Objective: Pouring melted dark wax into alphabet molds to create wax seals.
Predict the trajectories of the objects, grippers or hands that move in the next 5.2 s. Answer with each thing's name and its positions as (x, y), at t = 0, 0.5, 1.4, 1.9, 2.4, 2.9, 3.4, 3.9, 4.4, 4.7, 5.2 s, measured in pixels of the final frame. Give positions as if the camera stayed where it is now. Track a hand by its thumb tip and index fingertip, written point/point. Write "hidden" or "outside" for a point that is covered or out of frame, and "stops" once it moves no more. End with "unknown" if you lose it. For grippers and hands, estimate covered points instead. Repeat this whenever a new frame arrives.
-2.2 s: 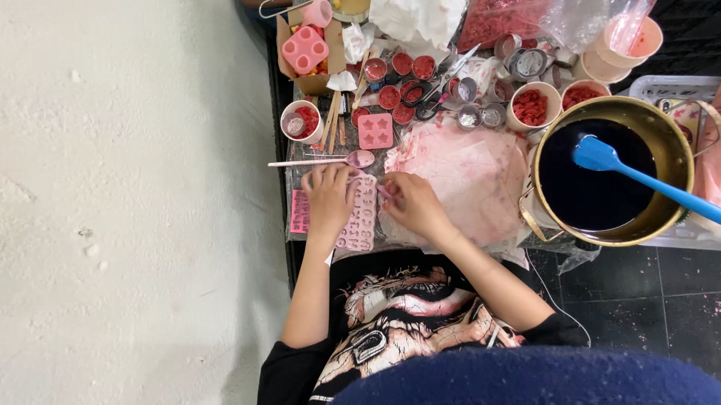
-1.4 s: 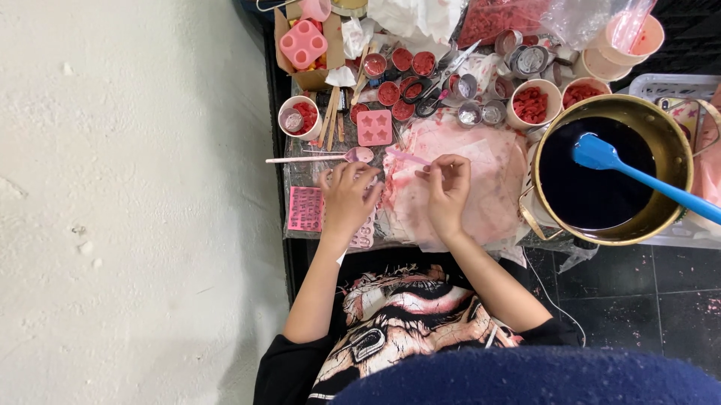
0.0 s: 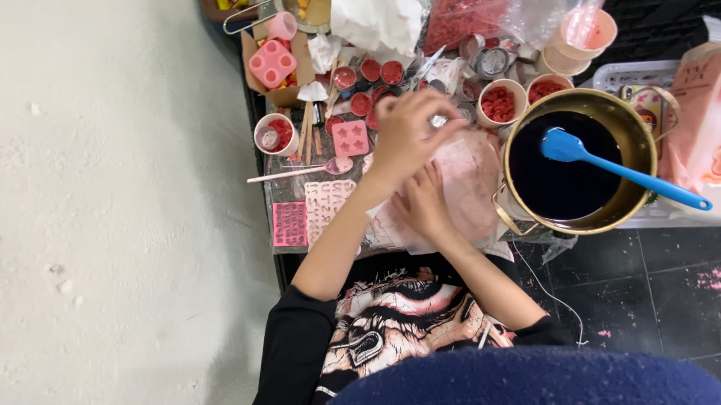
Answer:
pale pink alphabet mold: (328, 207) (328, 207) (315, 214) (307, 211) (311, 207) (318, 209) (330, 209) stops
blue silicone spatula: (620, 170) (620, 170) (620, 170) (620, 170) (620, 170) (620, 170) (620, 170) (620, 170) (620, 170) (609, 182) (646, 197)
left hand: (466, 128)/(456, 118) (470, 166)/(494, 147) (317, 185)/(310, 178) (305, 186)/(300, 176) (281, 197)/(280, 185) (298, 182)/(294, 166) (299, 164)/(295, 160) (324, 180)/(320, 170) (483, 227)/(490, 188) (493, 240)/(504, 211) (457, 209)/(461, 180)
right hand: (395, 195)/(399, 165) (377, 204)/(376, 192) (340, 186)/(349, 174) (329, 183)/(338, 174) (333, 178)/(338, 167) (338, 179)/(335, 166) (348, 173)/(341, 154) (369, 172)/(363, 148) (592, 208)/(600, 185) (657, 212)/(687, 199) (711, 232)/(719, 221)

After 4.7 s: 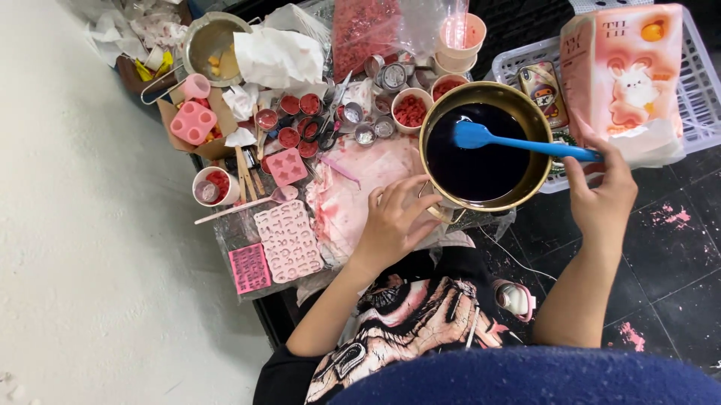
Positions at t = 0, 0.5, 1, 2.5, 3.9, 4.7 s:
thin pink-purple stick: (341, 170) (341, 170) (345, 159) (325, 143) stops
blue silicone spatula: (524, 144) (553, 149) (543, 175) (540, 169) (532, 169) (525, 167)
left hand: (438, 225)/(438, 196) (401, 205)/(396, 178) (339, 162)/(336, 153) (352, 181)/(345, 176) (370, 171)/(368, 169) (448, 145)/(462, 129)
right hand: (572, 159)/(591, 141) (613, 164)/(616, 153) (629, 192)/(590, 197) (618, 190)/(582, 197) (607, 190)/(575, 196) (586, 187)/(564, 191)

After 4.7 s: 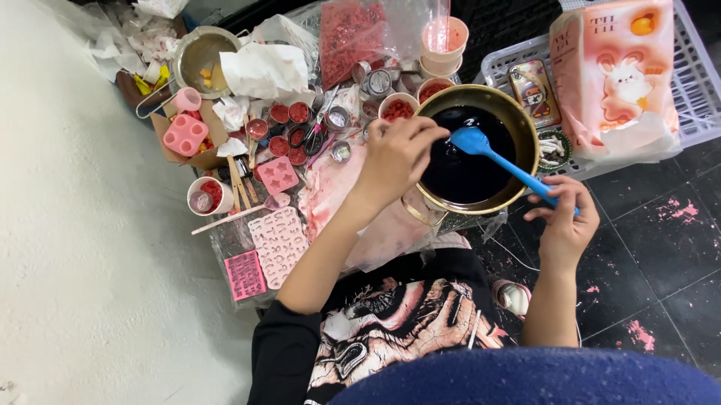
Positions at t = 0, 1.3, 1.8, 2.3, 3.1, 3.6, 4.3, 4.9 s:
blue silicone spatula: (513, 169) (515, 167) (519, 185) (531, 192) (502, 193) (447, 202) (398, 209) (351, 225)
gold two-handled pot: (474, 150) (474, 150) (474, 150) (474, 150) (466, 153) (401, 179) (349, 202) (342, 204)
left hand: (431, 149)/(444, 133) (343, 201)/(334, 188) (351, 182)/(344, 163) (390, 203)/(390, 194) (402, 195)/(410, 204) (344, 234)/(351, 240) (293, 241)/(290, 227) (283, 240)/(276, 224)
right hand: (573, 187)/(552, 191) (566, 179)/(550, 186) (584, 194)/(553, 202) (602, 208)/(559, 211) (560, 218)/(530, 214) (509, 214)/(482, 217) (439, 204)/(424, 219) (377, 270)/(370, 247)

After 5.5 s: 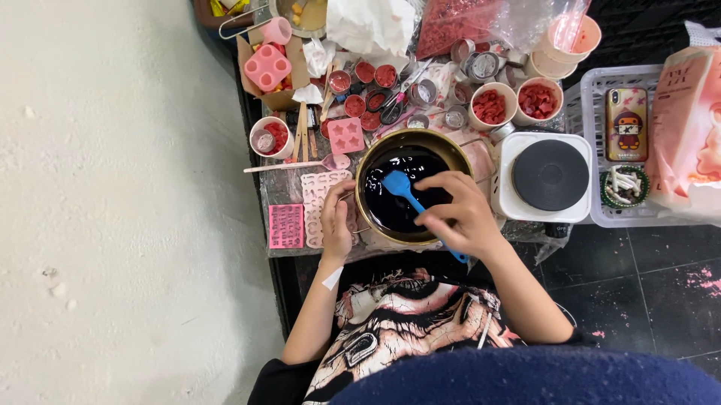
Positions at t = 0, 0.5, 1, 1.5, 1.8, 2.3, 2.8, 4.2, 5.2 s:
blue silicone spatula: (421, 210) (423, 213) (423, 210) (421, 210) (424, 213) (424, 213) (443, 206) (445, 214) (460, 212)
right hand: (431, 220)/(426, 215) (433, 200)/(422, 204) (439, 217)/(430, 222) (443, 224)/(434, 229) (446, 228)/(437, 233) (438, 264)/(436, 238) (473, 221)/(464, 219) (465, 221)/(457, 227) (478, 211)/(469, 226)

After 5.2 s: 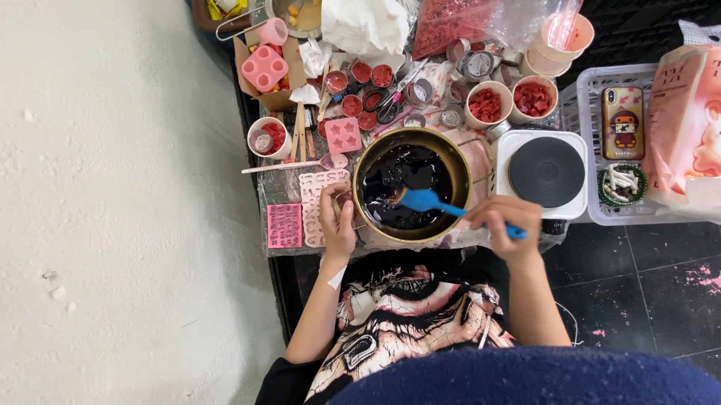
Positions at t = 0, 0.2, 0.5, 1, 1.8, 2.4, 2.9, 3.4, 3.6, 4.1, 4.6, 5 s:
blue silicone spatula: (460, 213) (441, 200) (480, 209) (499, 195) (460, 222) (458, 197) (426, 205) (439, 228) (442, 199) (440, 209) (462, 218) (485, 219)
left hand: (349, 202)/(346, 187) (352, 200)/(351, 188) (349, 199)/(350, 188) (351, 201)/(353, 189) (350, 198)/(346, 182) (340, 201)/(344, 184) (337, 203)/(344, 197) (344, 205)/(341, 189) (341, 215)/(331, 189) (348, 166)/(354, 163) (250, 173)/(229, 167) (258, 170)/(245, 164)
right hand: (478, 211)/(469, 226) (457, 214)/(456, 213) (493, 214)/(490, 220) (534, 217)/(523, 212) (477, 219)/(477, 222) (470, 199)/(472, 196) (431, 229)/(436, 220) (453, 239)/(451, 238) (451, 219)/(452, 213) (446, 237)/(450, 224) (472, 246)/(475, 230) (517, 243)/(505, 230)

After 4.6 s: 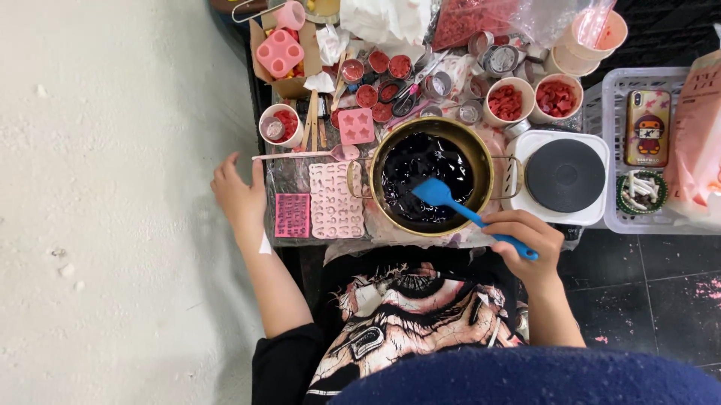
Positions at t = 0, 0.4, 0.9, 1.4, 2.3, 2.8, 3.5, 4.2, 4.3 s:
long pink spoon: (309, 154) (307, 155) (276, 169) (311, 180) (352, 178) (367, 177) (324, 179) (263, 200) (264, 201)
blue silicone spatula: (472, 216) (495, 218) (502, 217) (494, 225) (491, 213) (491, 212) (488, 213) (473, 211) (473, 211)
left hand: (256, 162)/(235, 155) (264, 159)/(252, 152) (225, 179)/(243, 175) (245, 192)/(268, 188) (302, 181)/(319, 182) (325, 175)/(338, 177) (263, 183)/(283, 183) (201, 217)/(225, 212) (201, 217)/(227, 213)
right hand: (482, 245)/(484, 228) (528, 244)/(515, 230) (545, 248)/(526, 230) (534, 237)/(516, 235) (527, 219)/(510, 228) (531, 221)/(514, 227) (526, 220)/(510, 226) (509, 219)/(496, 226) (507, 219)/(495, 226)

